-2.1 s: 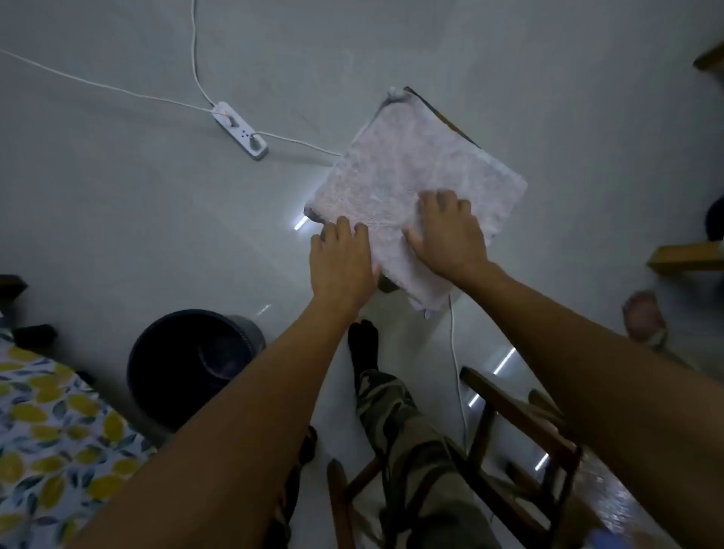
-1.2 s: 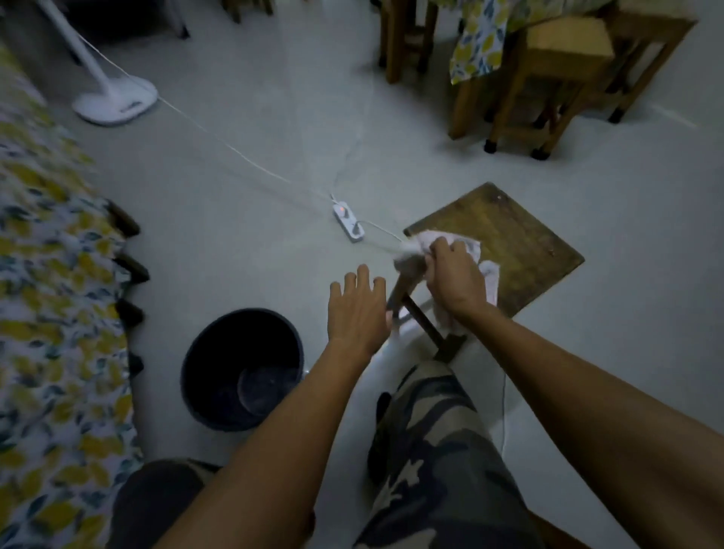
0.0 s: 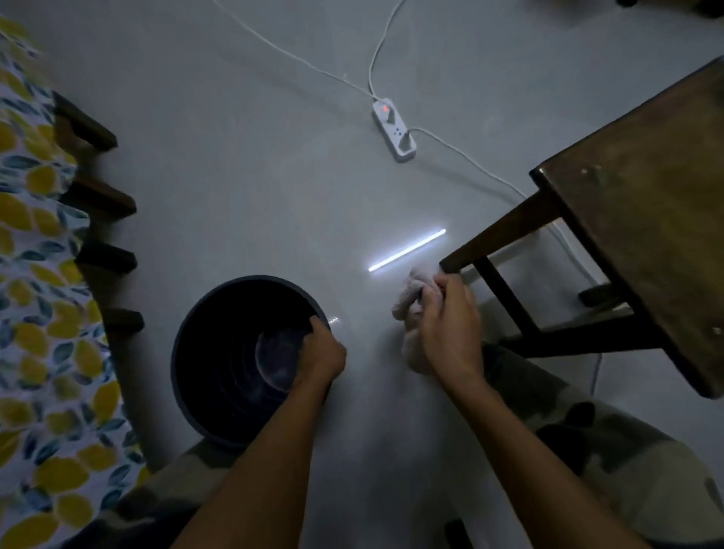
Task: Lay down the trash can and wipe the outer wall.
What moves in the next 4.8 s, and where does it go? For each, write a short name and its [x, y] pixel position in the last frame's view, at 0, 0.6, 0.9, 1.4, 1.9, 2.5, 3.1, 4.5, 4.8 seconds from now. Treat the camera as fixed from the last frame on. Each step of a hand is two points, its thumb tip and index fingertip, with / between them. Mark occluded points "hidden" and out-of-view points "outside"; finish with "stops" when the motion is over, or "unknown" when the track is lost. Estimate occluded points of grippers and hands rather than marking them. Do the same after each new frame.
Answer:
pale pink towel: [416, 317] [370, 344] [375, 336] [330, 329] [369, 303] [340, 310] [328, 313] [329, 305] [325, 299]
black plastic trash can: [251, 360] [305, 329] [321, 336] [318, 338] [311, 332] [312, 335] [307, 338] [307, 332] [307, 328]
left hand: [335, 337]/[317, 328] [251, 321]/[258, 319] [271, 313]/[269, 322] [315, 375]/[284, 294] [313, 375]/[282, 288] [311, 367]/[283, 282] [309, 365]/[283, 281] [305, 359]/[281, 278] [299, 349]/[284, 269]
right hand: [430, 283]/[426, 282] [393, 308]/[389, 305] [387, 308]/[384, 307] [305, 351]/[304, 343] [357, 319]/[372, 292] [332, 316]/[336, 286] [313, 284]/[322, 265] [303, 319]/[306, 295] [294, 297]/[298, 276]

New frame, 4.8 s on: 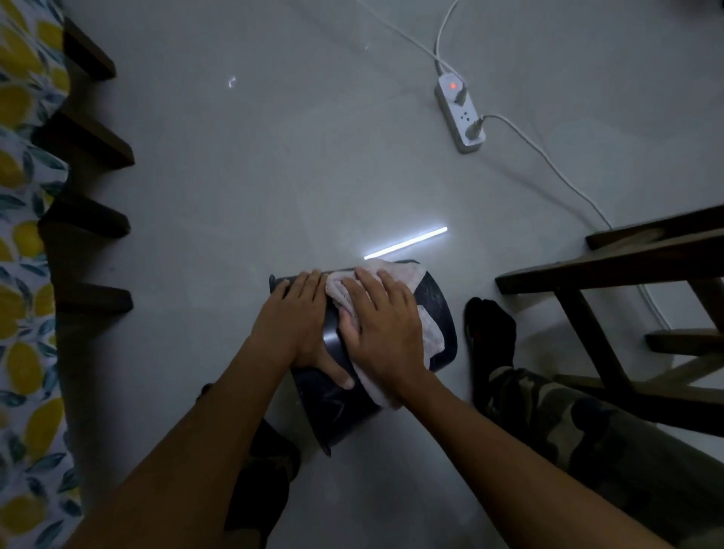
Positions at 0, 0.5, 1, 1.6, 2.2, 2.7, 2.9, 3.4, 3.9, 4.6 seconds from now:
pale pink towel: [387, 317] [383, 303] [382, 292] [380, 285] [382, 288] [386, 287] [394, 305] [411, 293] [414, 296] [420, 311]
black plastic trash can: [351, 345] [355, 337] [356, 331] [356, 326] [355, 328] [354, 330] [354, 335] [356, 308] [366, 329] [365, 345]
left hand: [354, 383]/[334, 270] [345, 344]/[325, 245] [335, 331]/[323, 255] [356, 337]/[333, 244] [357, 338]/[330, 246] [356, 349]/[319, 249] [363, 355]/[323, 254] [361, 348]/[324, 259] [380, 338]/[327, 265] [380, 384]/[312, 282]
right hand: [348, 310]/[353, 282] [340, 277]/[339, 256] [337, 263]/[337, 244] [341, 243]/[338, 236] [345, 246]/[340, 237] [356, 311]/[353, 276] [364, 261]/[362, 246] [430, 240]/[426, 238] [420, 272]/[413, 239] [398, 285]/[398, 268]

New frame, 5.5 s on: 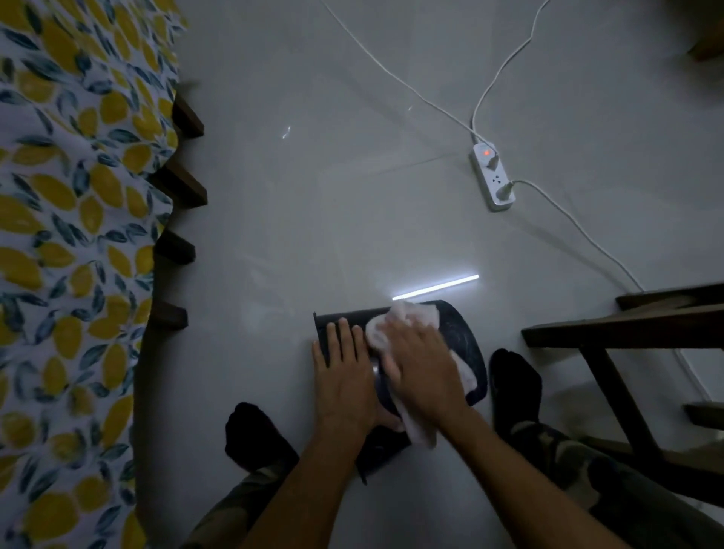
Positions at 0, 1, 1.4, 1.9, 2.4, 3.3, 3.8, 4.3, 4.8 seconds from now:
pale pink towel: [419, 362] [455, 372] [425, 397] [437, 390] [428, 376] [411, 390] [438, 357] [416, 378] [435, 410]
black plastic trash can: [390, 379] [391, 396] [395, 410] [392, 406] [379, 376] [382, 403] [377, 393] [377, 396] [373, 365]
left hand: [409, 418]/[354, 322] [387, 406]/[336, 318] [401, 453]/[335, 352] [402, 447]/[341, 346] [379, 413]/[352, 346] [387, 440]/[326, 348] [379, 424]/[324, 328] [382, 425]/[328, 325] [345, 404]/[324, 372]
right hand: [387, 352]/[384, 326] [461, 350]/[466, 331] [396, 377]/[392, 344] [420, 365]/[429, 335] [450, 327]/[450, 322] [380, 424]/[391, 379] [421, 393]/[432, 351] [420, 313]/[419, 317] [457, 371]/[452, 364]

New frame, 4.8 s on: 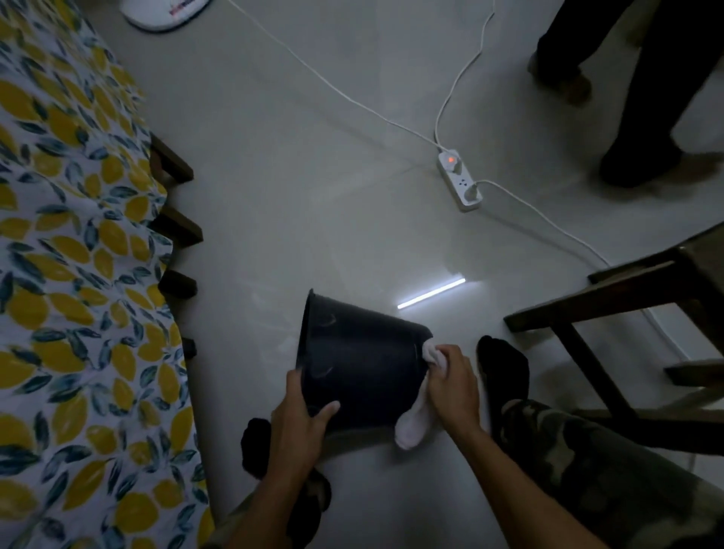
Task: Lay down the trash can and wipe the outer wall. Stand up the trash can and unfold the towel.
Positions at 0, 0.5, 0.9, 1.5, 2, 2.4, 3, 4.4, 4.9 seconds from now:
pale pink towel: [421, 398] [410, 343] [366, 354] [412, 346] [404, 402] [453, 383] [476, 407] hidden hidden
black plastic trash can: [360, 364] [361, 342] [366, 349] [371, 349] [321, 356] [333, 384] [355, 359] [352, 350] [352, 350]
left hand: [338, 401]/[315, 375] [361, 391]/[297, 327] [384, 401]/[324, 328] [370, 377]/[332, 328] [356, 420]/[364, 369] [420, 456]/[434, 433] [439, 467]/[447, 426] unknown
right hand: [436, 361]/[431, 355] [407, 359]/[405, 343] [334, 337]/[325, 312] [431, 301]/[432, 292] [417, 356]/[418, 355] [448, 338]/[446, 342] [458, 353]/[457, 353] unknown

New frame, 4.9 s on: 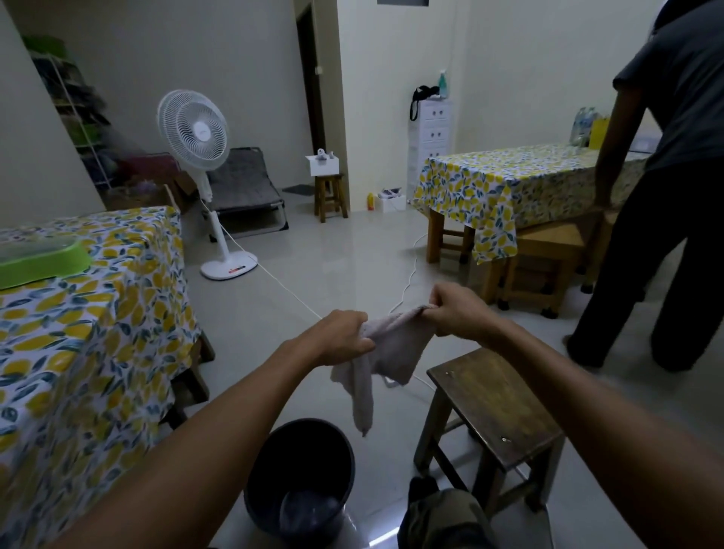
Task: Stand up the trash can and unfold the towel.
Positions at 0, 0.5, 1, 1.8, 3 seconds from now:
pale pink towel: [380, 357] [395, 403] [427, 365] [477, 378] [509, 405]
left hand: [369, 340]/[359, 340] [377, 346]/[370, 322] [380, 331]/[373, 333] [404, 311]/[405, 307] [512, 348]/[514, 330]
right hand: [426, 310]/[437, 316] [432, 346]/[448, 333] [468, 303]/[484, 307] [532, 375]/[548, 371] [545, 390]/[553, 382]

